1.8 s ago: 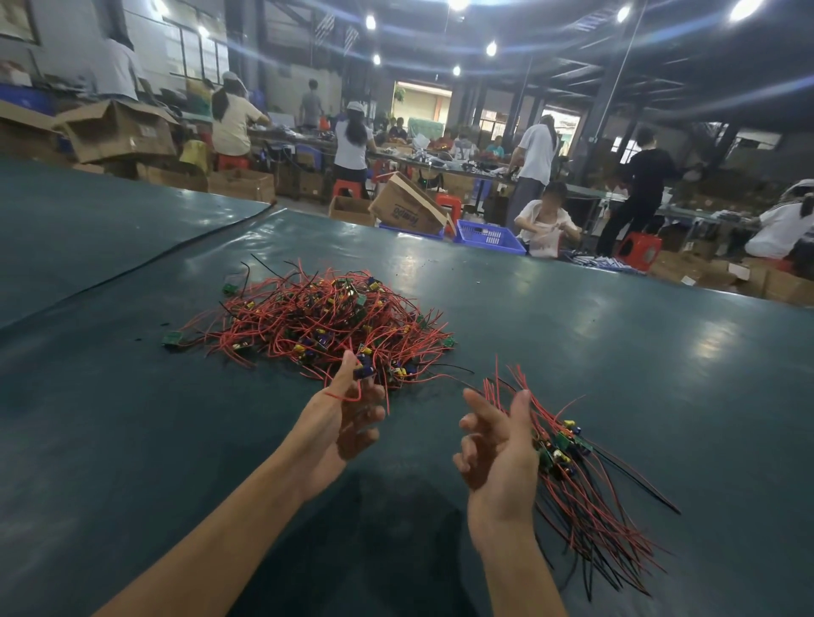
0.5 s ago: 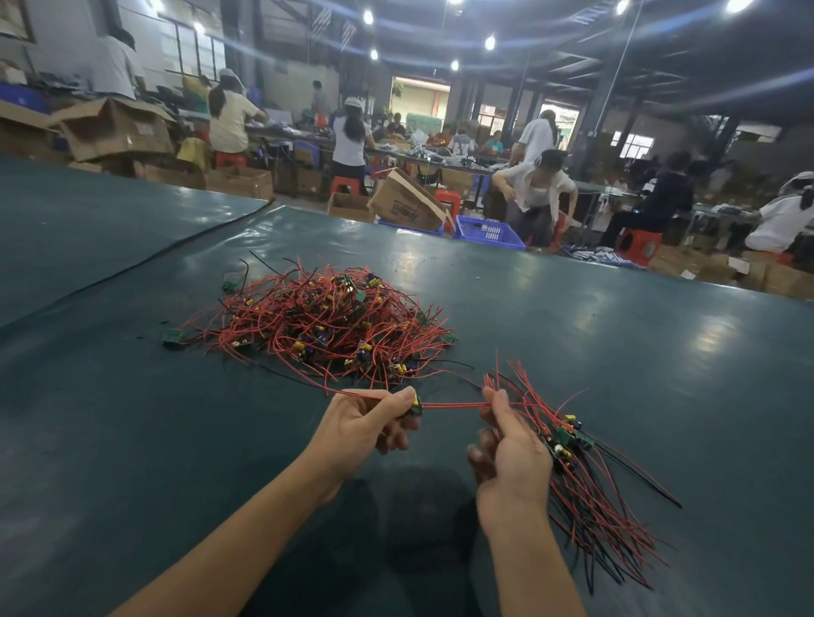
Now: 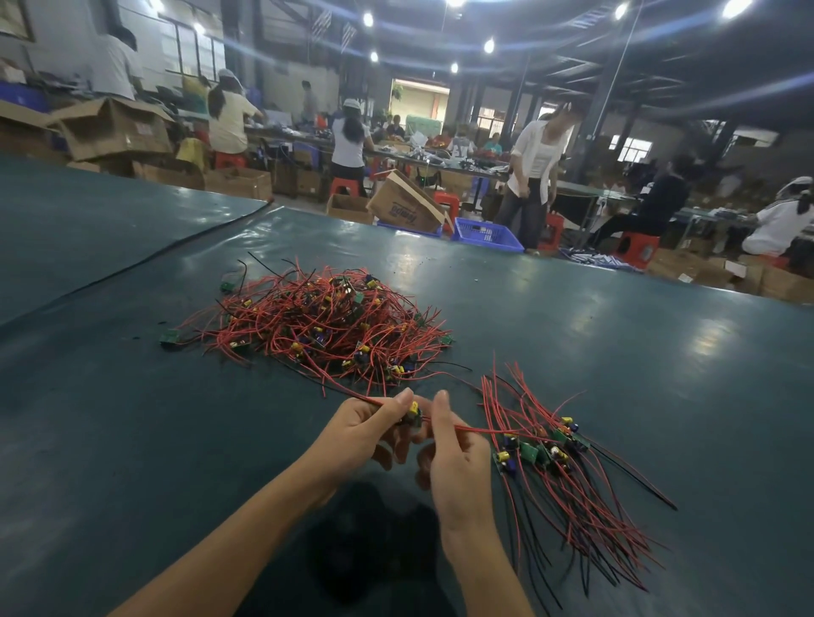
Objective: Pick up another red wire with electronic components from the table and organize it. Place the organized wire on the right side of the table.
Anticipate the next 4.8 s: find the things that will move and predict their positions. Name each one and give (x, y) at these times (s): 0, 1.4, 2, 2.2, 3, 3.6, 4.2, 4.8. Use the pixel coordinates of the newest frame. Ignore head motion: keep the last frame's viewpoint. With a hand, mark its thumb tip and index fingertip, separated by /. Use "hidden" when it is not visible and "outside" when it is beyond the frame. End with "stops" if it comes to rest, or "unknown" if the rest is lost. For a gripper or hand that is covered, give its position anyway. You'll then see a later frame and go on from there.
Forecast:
red wire with small circuit board: (413, 412) (505, 452) hidden hidden hidden hidden hidden hidden
red wire with small circuit board: hidden hidden hidden hidden hidden (419, 370) (415, 391) (417, 421)
left hand: (416, 389)/(430, 430) (385, 419)/(385, 392) (377, 411)/(360, 371) (391, 411)/(390, 386) (380, 422)/(382, 389) (389, 402)/(391, 413) (386, 390)/(407, 389) (412, 427)/(424, 414)
right hand: (439, 392)/(402, 398) (484, 433)/(496, 419) (462, 421)/(481, 408) (452, 421)/(462, 408) (395, 415)/(400, 383) (415, 388)/(415, 374) (414, 410)/(418, 395) (432, 410)/(421, 420)

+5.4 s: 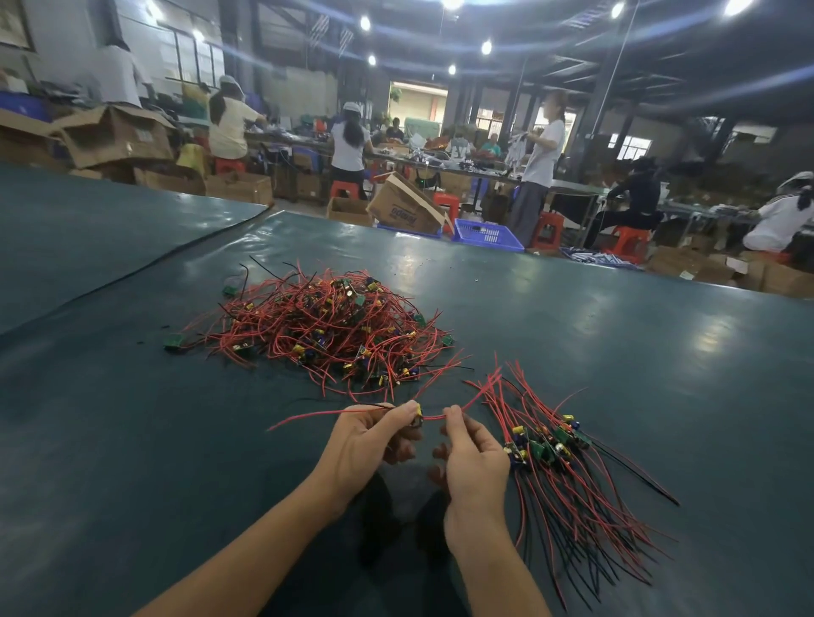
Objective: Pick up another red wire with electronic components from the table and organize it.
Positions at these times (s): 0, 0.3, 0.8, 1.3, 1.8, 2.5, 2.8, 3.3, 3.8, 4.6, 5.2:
red wire with small circuit board: (416, 415) (419, 408) (422, 414) (406, 402) (369, 376) (415, 407) (411, 410) (409, 406) (412, 409) (406, 406) (528, 438)
left hand: (417, 402)/(422, 434) (421, 397)/(425, 423) (428, 409)/(426, 441) (401, 387)/(406, 419) (361, 357)/(383, 392) (409, 402)/(417, 423) (438, 411)/(441, 433) (414, 401)/(422, 437) (424, 405)/(431, 434) (409, 386)/(395, 440) (399, 424)/(391, 404)
right hand: (445, 404)/(435, 417) (494, 399)/(490, 406) (428, 399)/(411, 414) (503, 397)/(486, 396) (522, 390)/(462, 388) (429, 403)/(411, 410) (433, 402)/(416, 402) (484, 399)/(477, 397) (419, 401)/(408, 418) (440, 379)/(431, 446) (543, 419)/(504, 423)

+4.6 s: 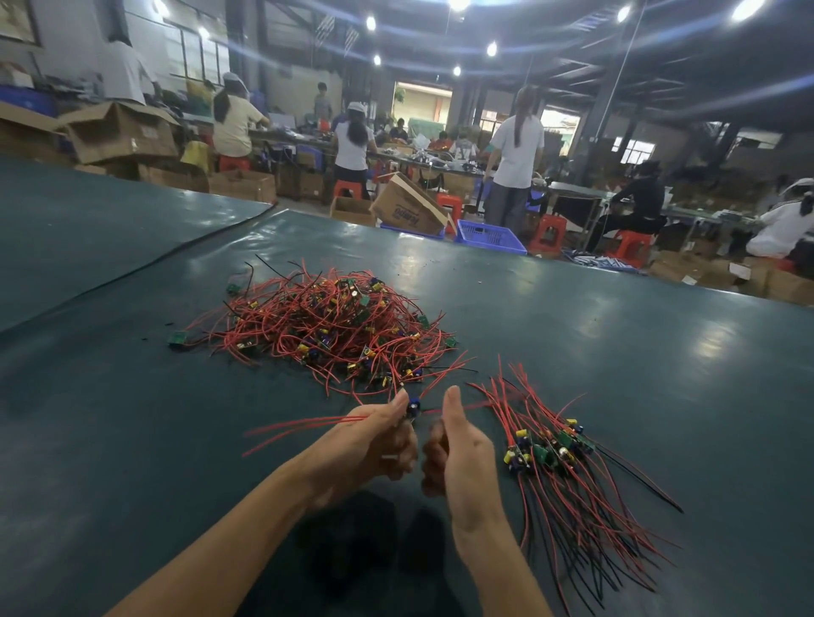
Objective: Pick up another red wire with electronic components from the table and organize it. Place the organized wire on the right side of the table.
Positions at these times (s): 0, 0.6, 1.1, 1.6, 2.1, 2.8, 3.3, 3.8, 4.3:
red wire with small circuit board: (412, 408) (533, 442) (548, 465) stops
red wire with small circuit board: (408, 416) (408, 416) (404, 425) (437, 421) (463, 407) (433, 412) (431, 423) (424, 431) (427, 416)
left hand: (414, 388)/(399, 442) (402, 425)/(394, 405) (396, 419)/(402, 414) (414, 424)/(418, 420) (425, 420)/(435, 458) (424, 402)/(415, 416) (436, 417)/(441, 454) (431, 423)/(413, 460) (433, 413)/(427, 454)
right hand: (446, 381)/(435, 449) (547, 423)/(508, 426) (490, 409)/(473, 411) (443, 401)/(435, 421) (469, 398)/(456, 394) (440, 400)/(430, 397) (437, 401)/(417, 410) (489, 408)/(465, 409) (425, 403)/(410, 420)

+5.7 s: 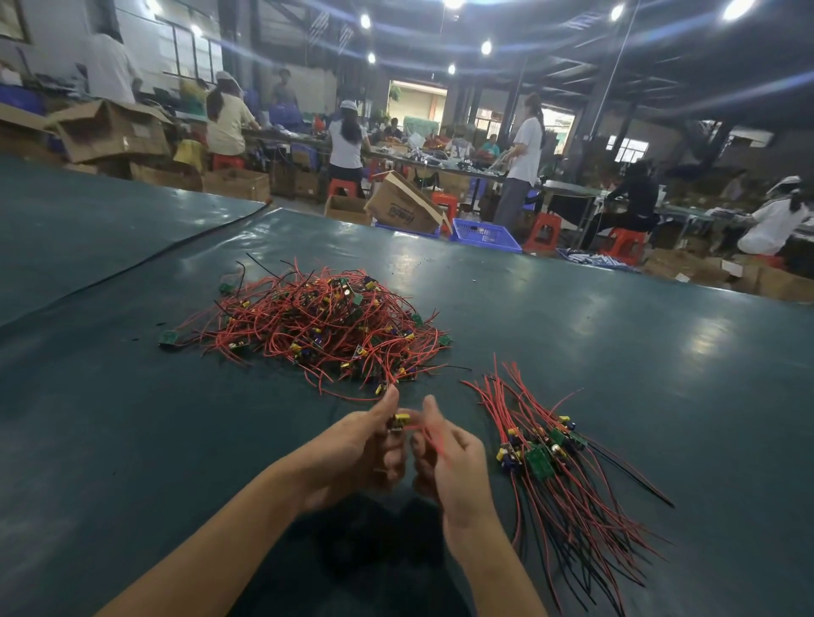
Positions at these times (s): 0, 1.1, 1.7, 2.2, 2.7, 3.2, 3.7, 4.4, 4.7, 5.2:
red wire with small circuit board: (399, 421) (423, 421) (416, 418) (425, 416) (395, 406) (486, 416) (520, 441) stops
red wire with small circuit board: (380, 388) (380, 388) (380, 388) (380, 388) (380, 388) (380, 388) (384, 389) (445, 405) (474, 394) (454, 398)
left hand: (401, 382)/(396, 441) (422, 408)/(428, 442) (417, 411)/(419, 441) (429, 411)/(424, 444) (411, 397)/(393, 430) (406, 418)/(395, 420) (385, 426)/(397, 415) (440, 469)/(437, 475) (438, 454)/(444, 436) (416, 400)/(428, 426)
right hand: (418, 399)/(389, 423) (427, 402)/(411, 414) (474, 401)/(465, 411) (433, 395)/(416, 418) (476, 388)/(452, 423) (504, 407)/(470, 432) (501, 413)/(490, 410) (446, 407)/(442, 395) (470, 406)/(467, 387) (445, 408)/(456, 394)

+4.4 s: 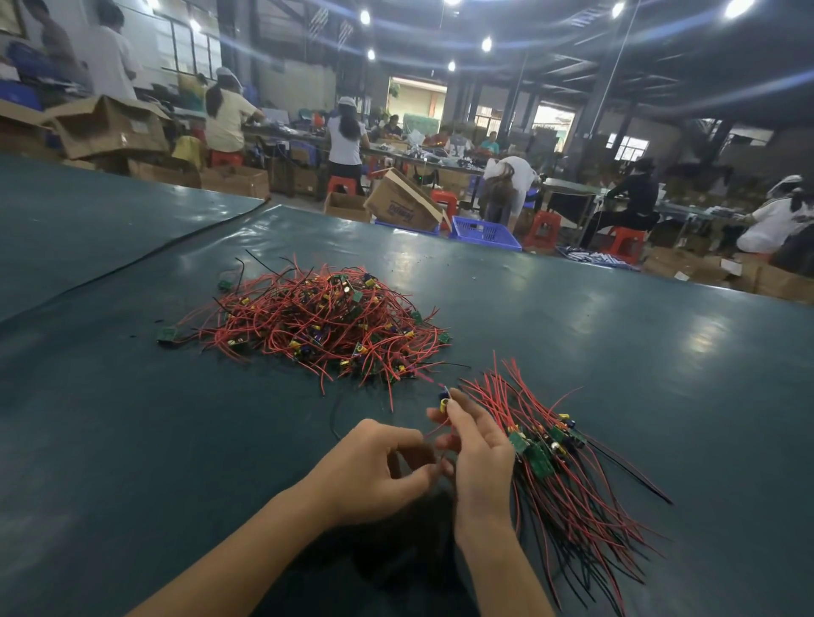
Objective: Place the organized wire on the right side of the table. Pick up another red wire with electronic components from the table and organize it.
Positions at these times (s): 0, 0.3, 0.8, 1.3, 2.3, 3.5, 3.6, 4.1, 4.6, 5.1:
red wire with small circuit board: (445, 402) (474, 391) (454, 396) (435, 406) (419, 411) (421, 414) (421, 416) (410, 413) (371, 370) (402, 440)
left hand: (440, 466)/(436, 472) (437, 451)/(444, 433) (416, 397)/(428, 424) (413, 389)/(425, 420) (416, 394)/(422, 428) (424, 408)/(408, 443) (427, 410)/(409, 444) (425, 405)/(399, 437) (368, 362)/(381, 383) (412, 404)/(414, 429)
right hand: (446, 404)/(442, 392) (470, 403)/(467, 384) (445, 405)/(456, 392) (437, 406)/(432, 390) (420, 400)/(399, 404) (425, 401)/(410, 427) (439, 399)/(425, 421) (489, 403)/(482, 411) (526, 389)/(477, 392) (408, 406)/(389, 424)

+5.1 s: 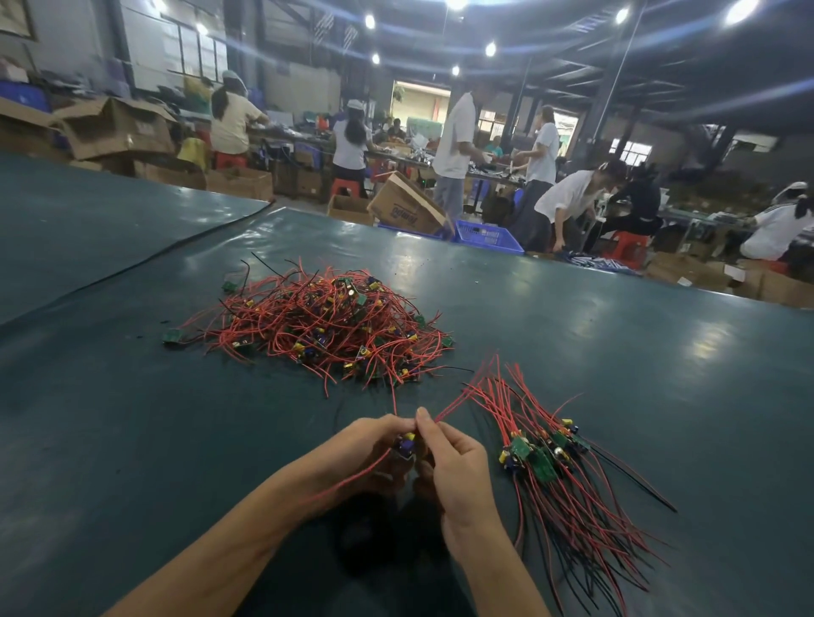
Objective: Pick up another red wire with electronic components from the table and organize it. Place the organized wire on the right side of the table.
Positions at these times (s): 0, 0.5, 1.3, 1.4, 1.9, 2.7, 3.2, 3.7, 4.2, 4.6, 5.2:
red wire with small circuit board: (406, 444) (421, 410) (420, 414) (424, 422) (409, 405) (437, 442) (503, 446) hidden hidden hidden hidden
red wire with small circuit board: hidden hidden hidden hidden hidden hidden hidden hidden (391, 393) (397, 387) (355, 384)
left hand: (416, 408)/(418, 433) (427, 398)/(432, 434) (422, 399)/(421, 438) (429, 410)/(426, 447) (418, 398)/(413, 434) (433, 460)/(439, 438) (412, 435)/(406, 398) (391, 405)/(391, 394) (406, 440)/(402, 465) (373, 387)/(383, 434) (350, 374)/(357, 369)
right hand: (412, 410)/(393, 428) (431, 403)/(406, 406) (422, 403)/(405, 419) (444, 402)/(423, 412) (465, 397)/(447, 418) (428, 419)/(431, 420) (439, 421)/(442, 411) (436, 425)/(440, 411) (409, 421)/(411, 407) (411, 422)/(401, 411) (396, 438)/(383, 421)

